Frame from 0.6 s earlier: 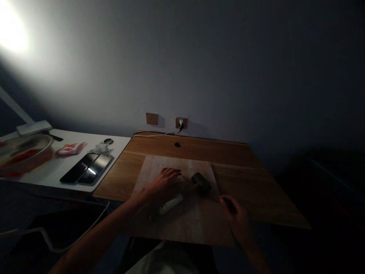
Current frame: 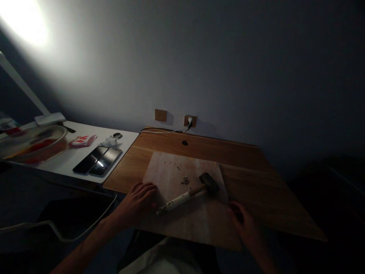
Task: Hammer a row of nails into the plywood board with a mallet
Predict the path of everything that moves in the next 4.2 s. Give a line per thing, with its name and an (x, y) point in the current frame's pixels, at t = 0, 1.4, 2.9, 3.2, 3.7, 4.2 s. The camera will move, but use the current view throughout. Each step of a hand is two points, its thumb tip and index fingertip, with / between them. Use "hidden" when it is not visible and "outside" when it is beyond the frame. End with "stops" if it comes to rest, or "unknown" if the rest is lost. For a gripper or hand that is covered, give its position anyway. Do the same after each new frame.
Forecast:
plywood board: (184, 196) (155, 185) (177, 193) (188, 200) (194, 207) (188, 202)
black-headed mallet: (191, 194) (157, 181) (183, 191) (193, 199) (200, 206) (212, 213)
left hand: (153, 204)/(157, 192) (117, 180)/(119, 174) (148, 189)/(146, 181) (156, 196)/(156, 188) (165, 209)/(163, 199) (202, 256)/(197, 247)
right hand: (230, 208)/(229, 204) (197, 195)/(197, 192) (223, 201)/(223, 199) (238, 209)/(237, 207) (247, 216)/(248, 214) (211, 220)/(215, 205)

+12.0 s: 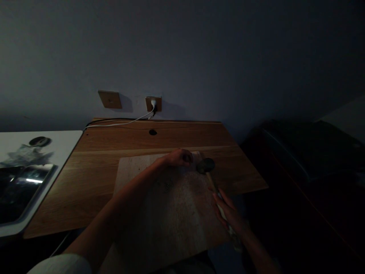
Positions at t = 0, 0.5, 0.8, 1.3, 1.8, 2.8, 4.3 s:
black-headed mallet: (217, 192) (217, 191) (217, 191) (217, 192) (218, 192) (217, 191) (211, 187)

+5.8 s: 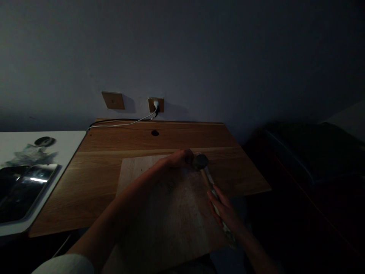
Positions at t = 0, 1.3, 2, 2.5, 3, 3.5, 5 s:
black-headed mallet: (212, 189) (214, 198) (211, 197) (211, 197) (211, 197) (211, 197) hidden
left hand: (190, 168)/(192, 163) (172, 170)/(178, 165) (169, 180)/(172, 179) (177, 166)/(181, 163) (179, 165)/(183, 163) stops
right hand: (207, 191)/(205, 187) (211, 199)/(208, 191) (209, 200)/(206, 191) stops

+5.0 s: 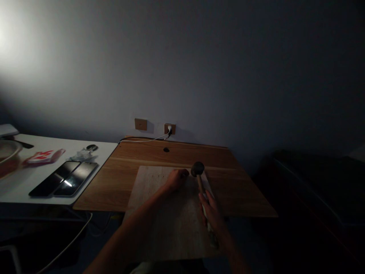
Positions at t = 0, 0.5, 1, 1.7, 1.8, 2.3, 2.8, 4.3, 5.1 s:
black-headed mallet: hidden hidden (202, 197) (198, 198) (199, 198) (201, 198) (201, 198) (194, 197) (194, 197)
left hand: (183, 178)/(189, 176) (184, 177)/(189, 176) (184, 179)/(190, 174) (184, 178)/(188, 170) (184, 178)/(189, 170) (185, 201)/(189, 194) (177, 177)/(182, 177) (179, 177)/(183, 171) (179, 179)/(183, 172)

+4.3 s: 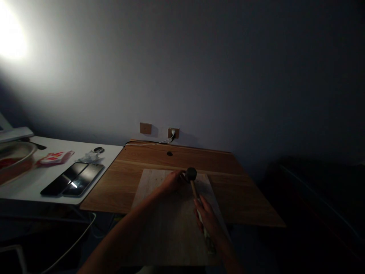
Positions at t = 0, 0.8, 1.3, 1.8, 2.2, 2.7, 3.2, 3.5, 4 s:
black-headed mallet: (197, 202) (197, 202) (196, 201) (196, 201) (198, 201) (192, 200) stops
left hand: (182, 181)/(186, 175) (182, 183)/(186, 176) (181, 199)/(180, 193) (182, 196)/(183, 193) (173, 180)/(178, 179) (175, 180)/(179, 180) (175, 182)/(179, 175) stops
right hand: (193, 199)/(194, 196) (193, 199)/(194, 196) (192, 198)/(193, 195) (191, 198)/(192, 196) (193, 198)/(194, 196) (188, 199)/(189, 196) (186, 197)/(188, 194) stops

